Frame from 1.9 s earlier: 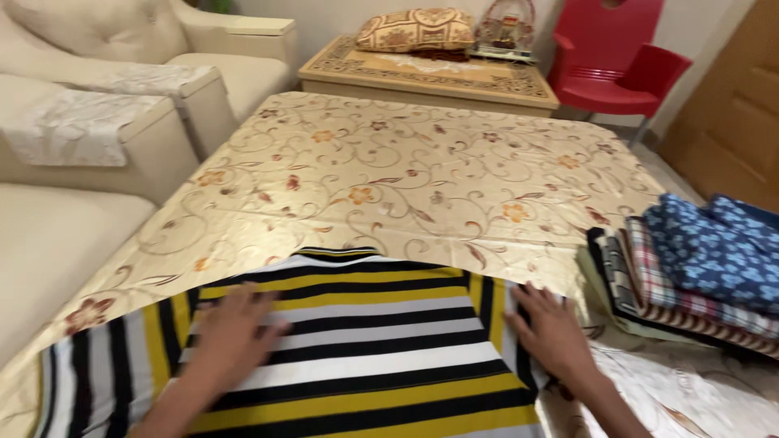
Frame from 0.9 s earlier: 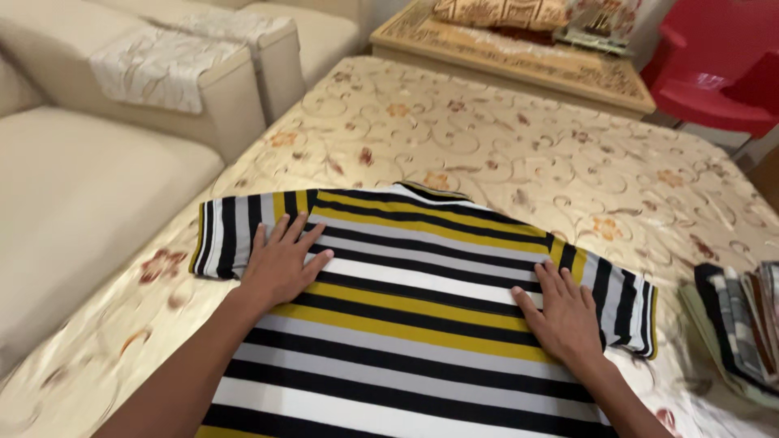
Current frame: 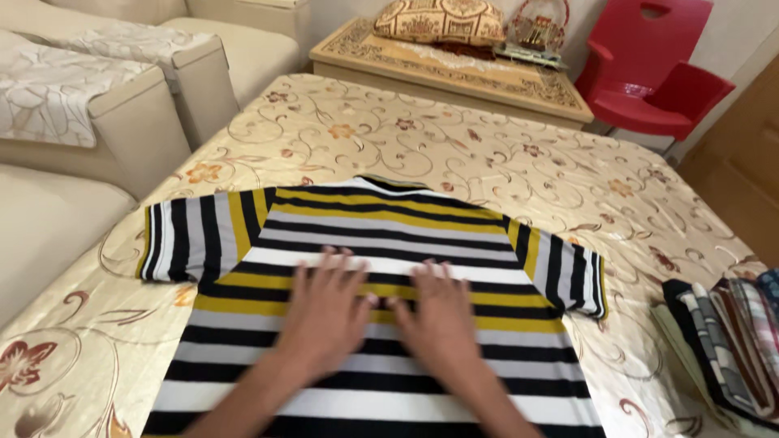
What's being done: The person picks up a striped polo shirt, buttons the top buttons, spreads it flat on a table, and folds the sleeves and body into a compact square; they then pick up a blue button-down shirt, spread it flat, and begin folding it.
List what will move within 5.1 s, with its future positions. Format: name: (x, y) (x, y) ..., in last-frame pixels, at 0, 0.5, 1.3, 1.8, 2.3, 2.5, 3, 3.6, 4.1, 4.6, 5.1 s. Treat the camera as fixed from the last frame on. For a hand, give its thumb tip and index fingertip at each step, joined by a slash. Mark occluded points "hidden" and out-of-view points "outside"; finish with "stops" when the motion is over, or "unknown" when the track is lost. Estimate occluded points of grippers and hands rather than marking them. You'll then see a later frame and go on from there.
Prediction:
yellow, black, grey and white striped polo shirt: (380, 326) (380, 326) (380, 326) (380, 326) (380, 326) (380, 326) (380, 326) outside outside outside (403, 432)
left hand: (358, 293)/(348, 259) (265, 353)/(248, 308) outside outside outside outside outside outside outside outside outside
right hand: (400, 304)/(422, 271) (515, 369)/(540, 340) outside outside outside outside outside outside outside outside (590, 433)/(579, 411)

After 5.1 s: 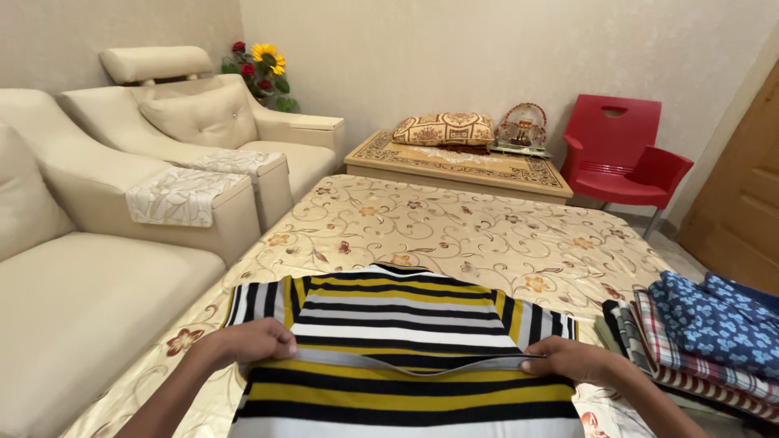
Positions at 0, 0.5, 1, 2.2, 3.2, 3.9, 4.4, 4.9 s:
yellow, black, grey and white striped polo shirt: (405, 359) (402, 368) (405, 398) (389, 406) (393, 373) (389, 412) stops
left hand: (294, 354)/(290, 362) (360, 349)/(355, 331) (371, 404)/(362, 363) outside/(282, 428) (306, 322)/(299, 317) (282, 360)/(272, 327) (385, 422)/(376, 381) outside/(304, 401)
right hand: (526, 366)/(527, 363) (486, 355)/(493, 335) (454, 406)/(463, 372) outside (483, 324)/(488, 330) (506, 365)/(517, 340) (410, 428)/(427, 390) outside/(526, 414)

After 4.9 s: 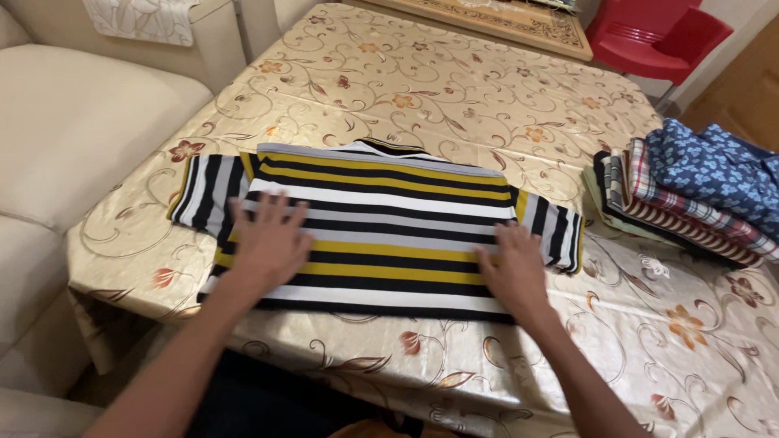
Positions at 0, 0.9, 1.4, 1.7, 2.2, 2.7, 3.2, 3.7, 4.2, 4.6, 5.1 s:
yellow, black, grey and white striped polo shirt: (377, 231) (377, 231) (377, 231) (377, 231) (377, 231) (374, 219) (380, 217) (385, 223) (320, 239) stops
left hand: (311, 234)/(303, 201) (358, 212)/(350, 182) (294, 168)/(284, 142) (289, 176)/(278, 151) (168, 186)/(132, 192) (155, 185)/(160, 192) (260, 163)/(251, 163) (280, 197)/(279, 171) (228, 196)/(230, 167) (364, 211)/(354, 171) (468, 214)/(455, 170)
right hand: (473, 247)/(498, 223) (406, 211)/(424, 191) (448, 183)/(463, 165) (395, 177)/(412, 160) (241, 193)/(257, 166) (244, 195)/(255, 171) (290, 157)/(292, 147) (301, 157)/(301, 150) (310, 197)/(326, 175) (402, 202)/(419, 182) (506, 208)/(543, 199)

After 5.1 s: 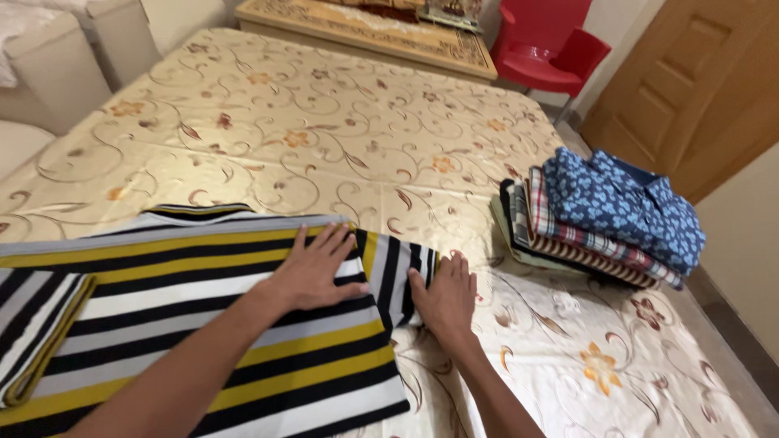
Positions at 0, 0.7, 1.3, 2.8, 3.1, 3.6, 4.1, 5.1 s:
yellow, black, grey and white striped polo shirt: (207, 322) (206, 310) (183, 333) (244, 309) (248, 316) (248, 304) (227, 324) (249, 324)
left hand: (367, 289)/(351, 235) (370, 323)/(351, 245) (222, 302)/(206, 253) (384, 285)/(374, 248) (380, 288)/(370, 248) (353, 297)/(350, 254) (232, 291)/(226, 248) (46, 290)/(36, 290)
right hand: (413, 271)/(451, 254) (403, 251)/(420, 254) (259, 287)/(278, 279) (401, 277)/(424, 275) (407, 268)/(416, 283) (352, 274)/(357, 263) (272, 294)/(296, 278) (24, 349)/(66, 341)

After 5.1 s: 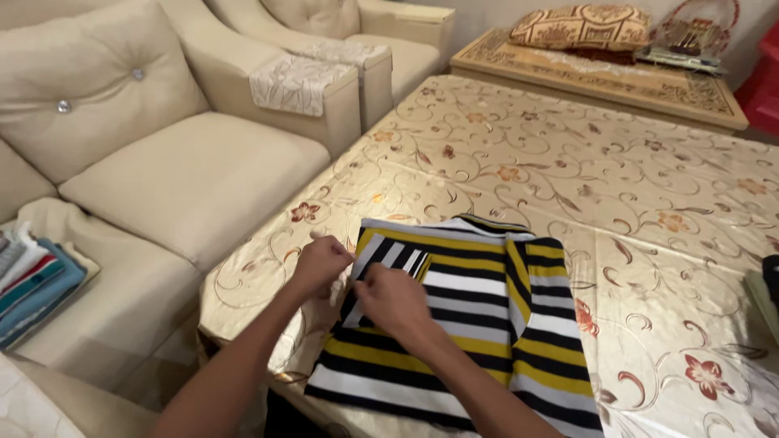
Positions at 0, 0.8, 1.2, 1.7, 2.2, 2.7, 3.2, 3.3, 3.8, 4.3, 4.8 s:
yellow, black, grey and white striped polo shirt: (456, 319) (445, 307) (477, 321) (494, 315) (497, 320) (495, 315) (493, 319) (484, 277) (484, 277) (484, 277) (488, 283)
left hand: (351, 252)/(343, 251) (350, 243)/(343, 255) (409, 250)/(400, 250) (472, 272)/(459, 261) (496, 277)/(488, 266) (524, 270)/(517, 252) (494, 286)/(486, 269) (496, 307)/(485, 275) (488, 264)/(477, 230) (452, 288)/(451, 258) (427, 350)/(429, 322)
right hand: (358, 287)/(372, 290) (337, 274)/(349, 276) (410, 284)/(416, 297) (461, 310)/(471, 316) (489, 319)/(495, 319) (509, 337)/(541, 322) (520, 311)/(522, 311) (512, 316)/(515, 303) (498, 271)/(504, 251) (494, 291)/(498, 270) (484, 355)/(483, 342)

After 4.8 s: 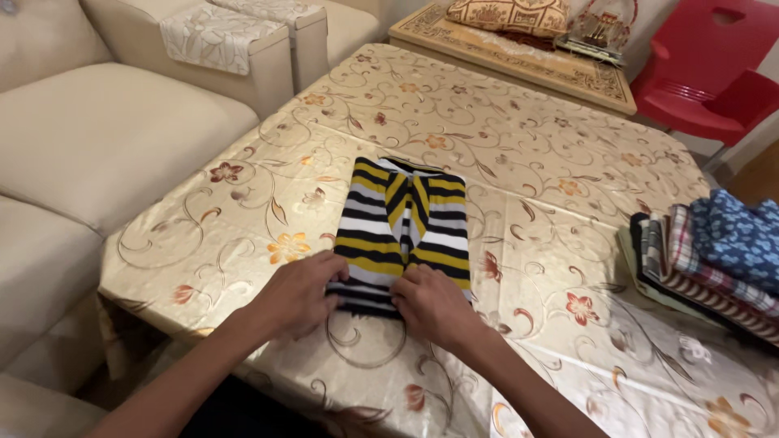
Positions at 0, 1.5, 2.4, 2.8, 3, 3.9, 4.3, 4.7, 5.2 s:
yellow, black, grey and white striped polo shirt: (402, 237) (405, 234) (407, 228) (406, 246) (406, 236) (410, 223) (409, 228) (409, 228) (402, 220)
left hand: (341, 301)/(343, 275) (407, 301)/(407, 292) (332, 248)/(361, 234) (342, 279)/(359, 271) (354, 248)/(360, 247) (367, 211)/(370, 195) (405, 229)/(409, 208) (404, 221)/(395, 196) (393, 220)/(389, 195)
right hand: (396, 303)/(395, 291) (433, 275)/(433, 275) (472, 272)/(462, 251) (465, 299)/(449, 278) (467, 280)/(459, 275) (467, 224)/(464, 219) (428, 222)/(429, 203) (432, 230)/(451, 211) (433, 198)/(446, 198)

